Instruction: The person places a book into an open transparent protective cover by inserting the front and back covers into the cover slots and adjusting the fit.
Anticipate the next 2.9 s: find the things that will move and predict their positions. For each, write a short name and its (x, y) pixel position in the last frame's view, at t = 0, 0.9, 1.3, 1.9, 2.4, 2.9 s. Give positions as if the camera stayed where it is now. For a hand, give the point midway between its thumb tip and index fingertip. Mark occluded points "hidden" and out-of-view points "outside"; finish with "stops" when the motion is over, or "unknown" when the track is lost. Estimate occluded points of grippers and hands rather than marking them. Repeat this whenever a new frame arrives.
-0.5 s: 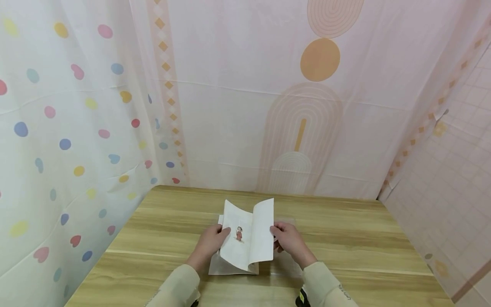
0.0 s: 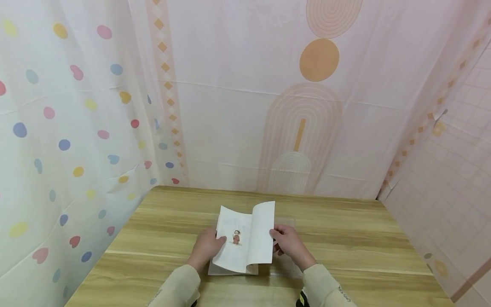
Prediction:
left hand: (212, 236) (206, 236) (206, 236) (207, 233) (223, 229) (241, 235)

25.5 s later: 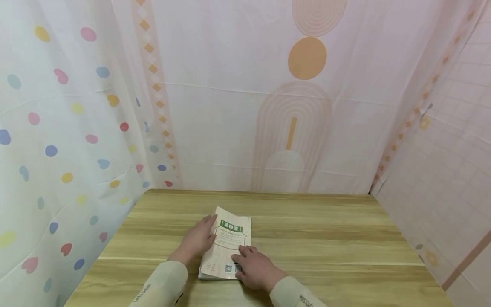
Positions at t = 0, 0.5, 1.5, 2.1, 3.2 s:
left hand: (205, 224) (206, 233) (210, 239) (222, 240) (229, 228)
right hand: (223, 264) (223, 264) (226, 263) (251, 244) (268, 238)

